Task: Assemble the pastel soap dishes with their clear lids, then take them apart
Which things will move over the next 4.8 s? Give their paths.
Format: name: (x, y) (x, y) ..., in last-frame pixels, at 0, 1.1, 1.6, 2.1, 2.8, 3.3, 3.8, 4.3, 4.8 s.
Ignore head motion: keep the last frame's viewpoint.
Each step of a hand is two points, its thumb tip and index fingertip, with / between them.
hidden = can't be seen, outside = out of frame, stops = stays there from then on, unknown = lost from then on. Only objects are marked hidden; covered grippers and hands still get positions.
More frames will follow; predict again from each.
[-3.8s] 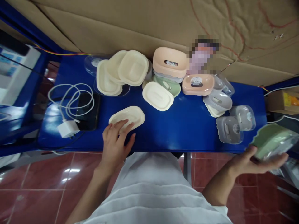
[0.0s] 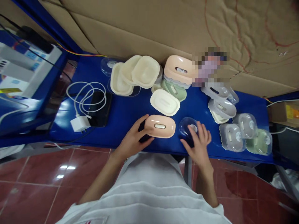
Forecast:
peach slotted soap dish insert: (160, 126) (161, 129) (266, 108) (253, 107) (256, 108) stops
clear lid with sticker: (190, 128) (161, 129) (268, 107) (255, 106) (258, 106) stops
lavender slotted soap dish insert: (223, 108) (223, 108) (223, 108) (223, 108) (200, 117) (171, 135) (185, 130) (180, 135) (176, 132)
cream soap dish base: (218, 117) (218, 117) (218, 117) (218, 117) (195, 123) (203, 123) (203, 123) (178, 135) (174, 132)
left hand: (151, 136)/(153, 130) (153, 139)/(152, 120) (150, 132)/(153, 122) (151, 131)/(154, 124) (151, 131)/(155, 124) (153, 143)/(161, 137) (168, 139)/(173, 133) (166, 145)/(169, 138) (165, 141)/(168, 138)
right hand: (181, 139)/(185, 126) (165, 139)/(163, 129) (255, 108)/(276, 108) (256, 102)/(260, 104) (198, 127)/(196, 119) (185, 140)/(183, 130) (204, 141)/(207, 133) (199, 144)/(205, 133) (179, 143)/(176, 136)

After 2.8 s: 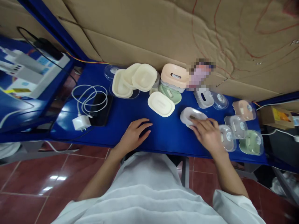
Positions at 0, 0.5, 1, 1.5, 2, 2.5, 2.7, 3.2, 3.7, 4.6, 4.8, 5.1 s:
lavender slotted soap dish insert: (193, 117) (168, 134) (180, 128) (176, 133) (172, 131) (167, 129) (166, 130) (166, 130) (165, 130) (239, 121) (249, 129) (247, 126)
cream soap dish base: (190, 123) (197, 123) (197, 123) (174, 135) (171, 132) (166, 130) (165, 130) (166, 132) hidden hidden hidden hidden
clear lid with sticker: (220, 101) (220, 101) (220, 101) (220, 101) (220, 101) (220, 101) (220, 100) (188, 126) (166, 130) (241, 120) (251, 128) (249, 125)
left hand: (149, 131)/(152, 125) (150, 142)/(158, 136) (164, 138)/(169, 132) (163, 144)/(166, 137) (161, 141)/(165, 138) (157, 140)/(160, 136) (156, 139)/(158, 136) (157, 139)/(157, 120) (157, 140)/(159, 122) (155, 135)/(158, 123) (155, 135)/(159, 125) (155, 134)/(159, 127)
right hand: (192, 127)/(190, 120) (181, 139)/(179, 130) (199, 141)/(201, 133) (195, 143)/(199, 133) (175, 143)/(172, 136) (200, 121)/(204, 112) (211, 106)/(227, 94) (189, 136)/(194, 122) (168, 144)/(165, 133) (225, 131)/(247, 122) (238, 131)/(261, 128) (239, 129)/(259, 126)

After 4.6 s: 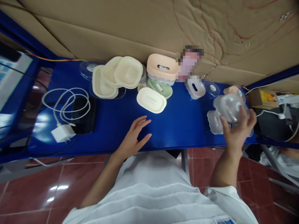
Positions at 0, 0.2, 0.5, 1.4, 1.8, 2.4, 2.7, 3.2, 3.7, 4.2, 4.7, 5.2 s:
lavender slotted soap dish insert: (230, 108) (240, 114) (238, 111) (245, 96) stops
clear lid with sticker: (232, 106) (241, 113) (239, 110) (247, 95) stops
lavender slotted soap dish insert: (195, 87) (195, 87) (195, 87) (195, 87) (192, 102) (179, 114) (159, 125) (158, 123) (155, 121) (155, 124) (156, 126) (195, 102)
cream soap dish base: (151, 100) (151, 100) (151, 100) (151, 100) (151, 100) (157, 124) (159, 128) (158, 124) (156, 122) hidden hidden hidden
clear lid with sticker: (211, 90) (211, 90) (211, 90) (211, 90) (211, 90) (211, 90) (211, 90) (208, 88) (183, 106) (155, 123) (157, 125) (195, 101)
left hand: (149, 134)/(151, 121) (149, 133)/(152, 123) (149, 133)/(152, 125) (149, 132)/(151, 125) (148, 132)/(151, 123) (150, 134)/(158, 128) (150, 135)/(157, 129) (151, 133)/(156, 130) (151, 131)/(147, 114) (152, 134)/(148, 116) (153, 136)/(151, 118) (134, 100)/(134, 84)
right hand: (217, 119)/(238, 108) (230, 117)/(250, 112) (230, 115)/(248, 110) (221, 96)/(229, 88) (188, 113)/(189, 104) (180, 129)/(180, 118) (163, 138)/(157, 129) (200, 92)/(209, 85) (180, 116)/(183, 105) (159, 136)/(154, 126) (159, 138)/(154, 128) (190, 114)/(190, 103)

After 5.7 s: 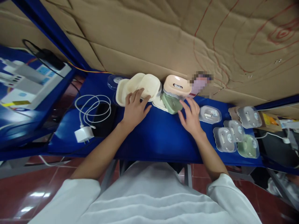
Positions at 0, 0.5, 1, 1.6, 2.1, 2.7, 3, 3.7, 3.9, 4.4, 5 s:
cream soap dish base: (149, 87) (149, 94) (167, 118) (164, 124) (166, 132) (167, 122) (167, 123) (164, 123) (164, 123) (164, 123) hidden
peach slotted soap dish insert: (177, 86) (177, 86) (177, 86) (178, 85) (172, 126) (167, 121) (167, 122) (164, 122) stops
clear lid with sticker: hidden hidden hidden hidden (175, 89) (175, 89) (175, 89) (174, 94) (172, 93) (182, 111) (165, 120)
left hand: (150, 106)/(151, 98) (148, 106)/(147, 104) (155, 126)/(156, 123) (158, 134)/(157, 129) (161, 135)/(165, 128) (158, 128)/(159, 126) (160, 130)/(160, 128) (158, 129)/(157, 129) (158, 129)/(156, 129) (158, 131)/(165, 119) (158, 134)/(166, 116)
right hand: (179, 112)/(177, 102) (170, 115)/(169, 109) (183, 109)/(184, 100) (182, 99)/(181, 93) (176, 138)/(175, 133) (170, 132)/(167, 128) (177, 122)/(175, 115) (174, 104)/(183, 91) (174, 107)/(181, 91) (181, 123)/(187, 110) (171, 132)/(170, 122)

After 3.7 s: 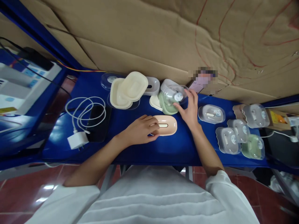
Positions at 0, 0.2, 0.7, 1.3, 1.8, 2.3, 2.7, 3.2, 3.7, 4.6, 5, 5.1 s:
peach slotted soap dish insert: (164, 125) (163, 125) (163, 125) (164, 124) (163, 126) (164, 128) (168, 132) (235, 108) (232, 107) (226, 105) stops
clear lid with sticker: (174, 93) (172, 93) (183, 113) (165, 123) (164, 125) (165, 128) (169, 132) (236, 106) (234, 106) (228, 104) stops
green slotted soap dish insert: (168, 105) (168, 105) (168, 105) (168, 105) (168, 105) (168, 105) (168, 105) (168, 105) (168, 105) (165, 112) (163, 113) (162, 114)
cream soap dish base: (156, 102) (156, 102) (156, 102) (156, 102) (156, 102) (156, 102) (156, 102) (156, 102) (153, 102) (162, 119) (162, 114) (162, 114)
left hand: (157, 132)/(156, 132) (157, 132)/(155, 132) (156, 135)/(164, 122) (157, 137)/(165, 118) (154, 135)/(161, 121) (155, 138)/(161, 124) (158, 142)/(166, 122) (151, 117)/(154, 110) (154, 121)/(159, 111) (153, 122)/(163, 115) (154, 122)/(161, 121) (154, 123)/(161, 122)
right hand: (174, 104)/(183, 90) (174, 107)/(182, 90) (181, 125)/(188, 112) (171, 135)/(170, 124) (169, 136)/(166, 127) (167, 140)/(169, 125) (172, 144)/(174, 129) (235, 114)/(245, 105) unknown

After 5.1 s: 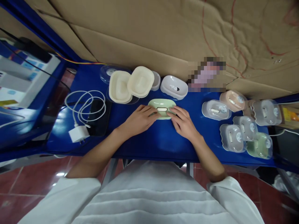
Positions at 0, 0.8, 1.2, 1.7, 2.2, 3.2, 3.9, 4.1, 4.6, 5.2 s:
green slotted soap dish insert: (162, 109) (161, 114) (157, 109) (157, 108) (157, 106) (157, 106) (173, 122) stops
clear lid with sticker: hidden (171, 88) (171, 88) (173, 90) (157, 105) (156, 105) (174, 122) stops
lavender slotted soap dish insert: (174, 87) (181, 103) (182, 117) (182, 117) (182, 117) (189, 115) (185, 103) (184, 104) (168, 150) (180, 126)
cream soap dish base: (141, 82) (141, 82) (141, 82) (141, 82) (141, 82) (141, 82) (141, 82) (141, 82) (144, 83) (145, 143)
left hand: (154, 119)/(161, 118) (156, 123)/(157, 122) (153, 118)/(153, 118) (150, 116)/(152, 115) (151, 115)/(155, 105) (150, 115)/(149, 106) (164, 131)/(167, 122) (152, 110)/(155, 100) (142, 100)/(143, 96) (134, 153)/(136, 150)
right hand: (173, 120)/(164, 113) (181, 112)/(182, 108) (181, 105)/(178, 96) (174, 102)/(175, 88) (164, 119)/(159, 105) (181, 128)/(181, 116) (191, 111)/(188, 105) (190, 120)/(182, 117) (180, 165)/(168, 171) (183, 135)/(178, 129)

